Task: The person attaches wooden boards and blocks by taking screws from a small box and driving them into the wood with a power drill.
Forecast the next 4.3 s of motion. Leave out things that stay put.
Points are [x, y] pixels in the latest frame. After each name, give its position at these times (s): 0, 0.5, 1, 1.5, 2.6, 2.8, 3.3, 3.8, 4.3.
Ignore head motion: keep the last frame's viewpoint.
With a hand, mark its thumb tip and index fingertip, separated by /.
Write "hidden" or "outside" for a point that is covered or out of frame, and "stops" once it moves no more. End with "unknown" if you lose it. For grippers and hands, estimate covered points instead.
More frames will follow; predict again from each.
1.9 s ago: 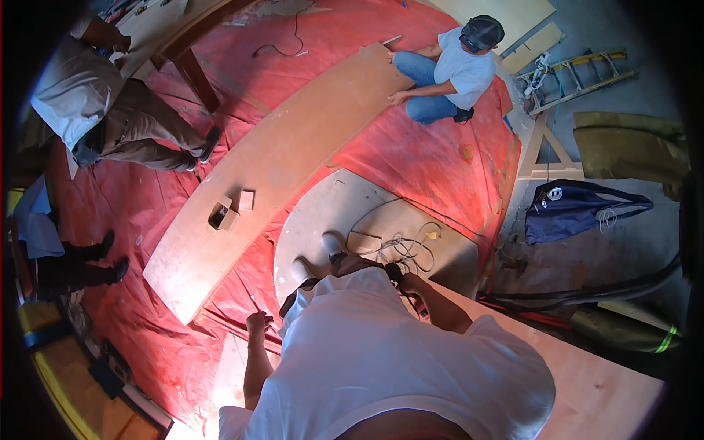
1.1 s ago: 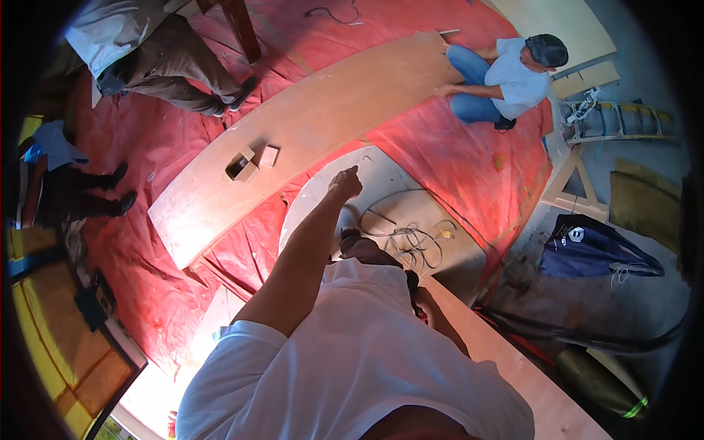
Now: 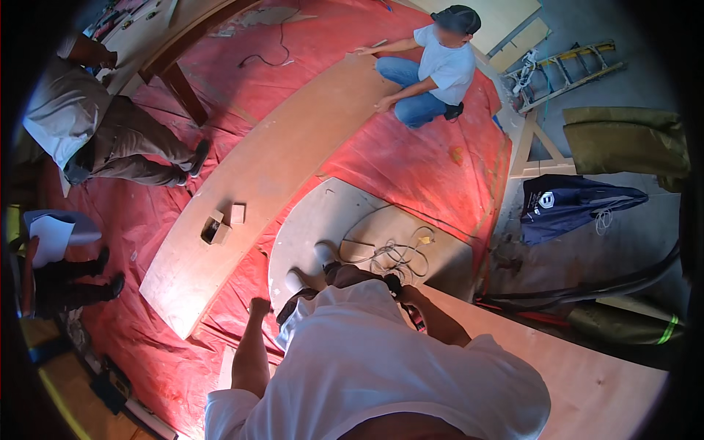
red cordless power drill: [403, 299] [400, 291] [400, 290] [402, 285] hidden hidden hidden hidden [360, 256]
left hand: [272, 312]/[266, 308] [266, 329]/[269, 330] [261, 319]/[264, 321] [258, 323]/[262, 326] [269, 315]/[269, 318] [280, 323]/[283, 329] [305, 330]/[312, 333] [306, 340]/[307, 342] [293, 367]/[299, 368]
right hand: [392, 303]/[399, 300] [390, 295]/[398, 291] [388, 294]/[396, 289] [393, 288]/[399, 288] [367, 242]/[372, 243] [368, 223]/[373, 224] [377, 208]/[382, 208] [376, 219]/[381, 218] [371, 265]/[376, 265]

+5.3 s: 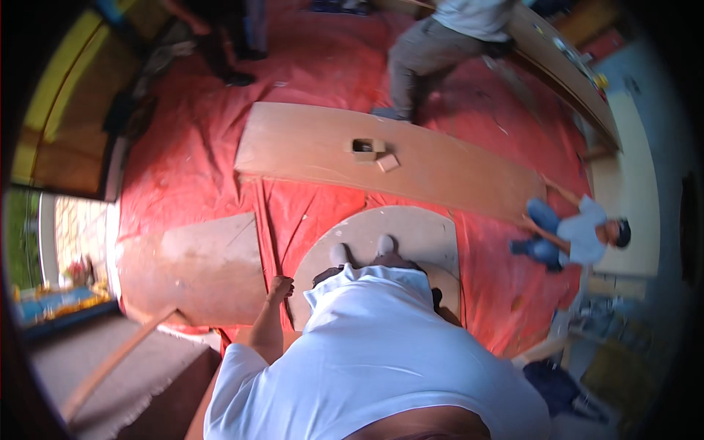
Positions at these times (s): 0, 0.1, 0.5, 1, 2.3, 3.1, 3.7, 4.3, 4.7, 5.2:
red cordless power drill: [437, 297] [440, 293] [449, 280] [453, 271] [396, 263] [391, 264] [413, 260] [470, 264] [479, 232] [466, 198]
left hand: [290, 279]/[292, 281] [295, 285]/[297, 287] [314, 269]/[315, 274] [311, 281]/[313, 284] [349, 229]/[357, 229] [348, 229]/[354, 232] [383, 214]/[388, 219] [443, 242]/[443, 241] [451, 216]/[462, 221] [440, 201]/[450, 195]
right hand: [426, 304]/[429, 302] [431, 299]/[433, 297] [440, 287]/[442, 285] [450, 281]/[451, 279] [411, 271]/[403, 263] [399, 280]/[396, 263] [420, 274]/[422, 264] [475, 278]/[474, 267] [483, 239]/[482, 234] [469, 208]/[471, 207]

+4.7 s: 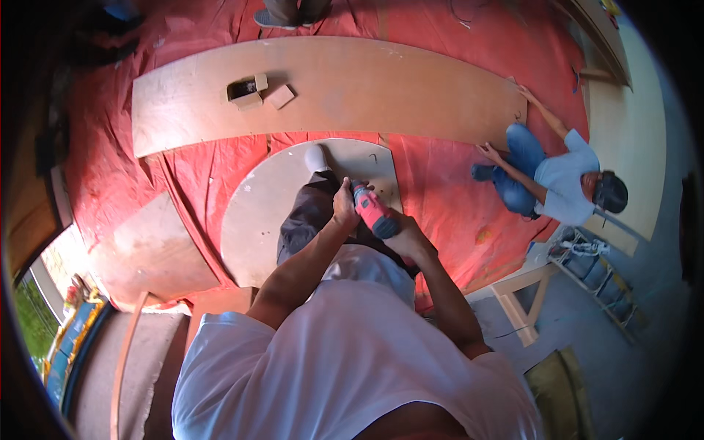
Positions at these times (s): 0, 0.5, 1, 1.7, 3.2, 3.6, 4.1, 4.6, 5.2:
red cordless power drill: [375, 211] [389, 130] [385, 112] [380, 111] [382, 112] [380, 113] [378, 114] stops
left hand: [345, 177]/[364, 181] [359, 132]/[372, 122] [356, 121]/[361, 113] [356, 121]/[361, 112] [363, 120]/[357, 119] [368, 121]/[363, 119] stops
right hand: [377, 227]/[384, 210] [392, 144]/[397, 142] [391, 124]/[393, 119] [389, 122]/[388, 117] [391, 121]/[391, 117] [390, 123]/[392, 119] [389, 123]/[387, 119] [389, 122]/[386, 118] [387, 123]/[381, 118]

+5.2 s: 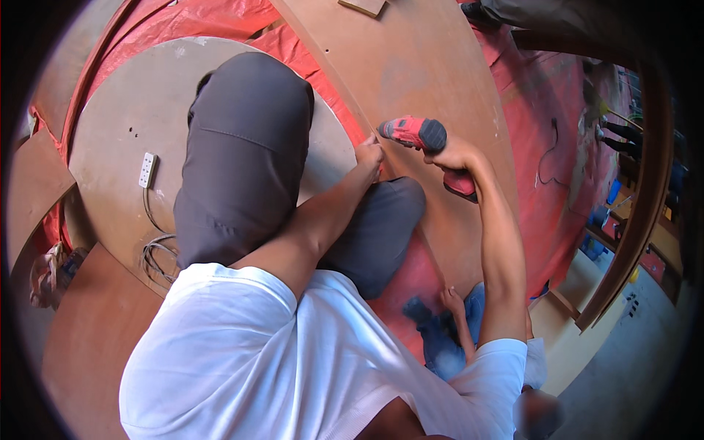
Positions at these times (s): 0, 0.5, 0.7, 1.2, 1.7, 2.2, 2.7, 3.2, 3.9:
red cordless power drill: [419, 135] [412, 136] [414, 135] [476, 200] [396, 305] [361, 309] [319, 314] [350, 307] [409, 311]
small cardboard screw box: hidden hidden hidden outside outside [456, 175] [467, 200] [488, 232] [488, 232]
left hand: [378, 142]/[378, 134] [382, 140]/[377, 132] [382, 142]/[379, 137] [386, 43]/[381, 29] outside [429, 173]/[429, 166] [419, 152]/[426, 149] [422, 145]/[424, 142] [425, 158]/[432, 158]
right hand: [428, 162]/[423, 149] [431, 156]/[422, 140] [429, 157]/[422, 141] [459, 212]/[467, 217] [380, 309]/[382, 314] [345, 315]/[345, 318] [305, 313]/[314, 313] [336, 312]/[336, 312] [392, 316]/[394, 316]

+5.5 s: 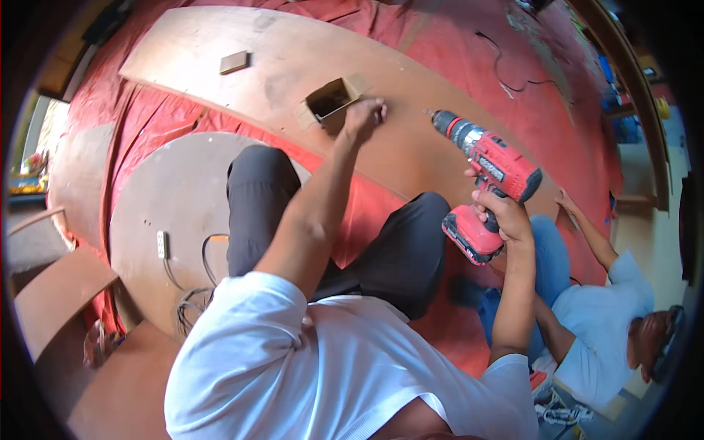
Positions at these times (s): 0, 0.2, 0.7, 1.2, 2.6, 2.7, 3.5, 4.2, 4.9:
red cordless power drill: [495, 167] [495, 180] [477, 186] [449, 171] [441, 168] [442, 168] [441, 171] [440, 172] [450, 185]
left hand: [378, 100]/[383, 109] [409, 154]/[413, 148] [379, 151]/[385, 154] [353, 138]/[356, 135] [370, 150]/[379, 150] [368, 150]/[376, 149] [358, 145]/[364, 144] [356, 161]/[362, 161] [377, 163]/[384, 169]
right hand: [475, 196]/[473, 171] [481, 208]/[478, 184] [465, 219]/[460, 196] [442, 204]/[433, 182] [439, 199]/[429, 184] [438, 198]/[428, 183] [435, 202]/[425, 184] [434, 203]/[424, 184] [446, 213]/[434, 197]

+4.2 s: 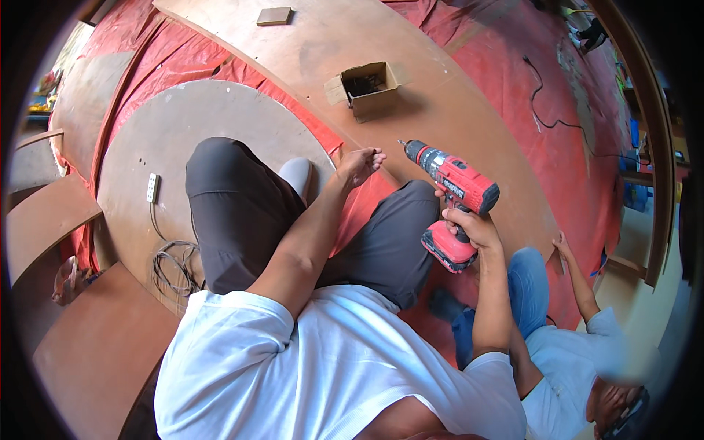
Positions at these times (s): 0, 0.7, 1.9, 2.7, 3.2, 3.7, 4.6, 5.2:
red cordless power drill: [460, 186] [466, 201] [470, 209] [469, 217] [440, 177] [433, 169] [425, 162] [420, 154]
small dark screw: hidden [401, 159] [406, 168] [418, 162] [389, 162] [387, 160] [384, 160] [374, 157]
left hand: [373, 148]/[379, 150] [396, 158]/[402, 165] [401, 167]/[405, 172] [411, 156]/[420, 158] [394, 163]/[398, 162] [394, 162]/[398, 156] [392, 161]/[393, 159] [390, 171]/[384, 163]
right hand: [446, 214]/[440, 192] [454, 228]/[447, 208] [461, 238]/[453, 219] [454, 243]/[454, 229] [441, 201]/[438, 192] [436, 192]/[435, 189] [430, 184]/[432, 185] [424, 178]/[429, 179]

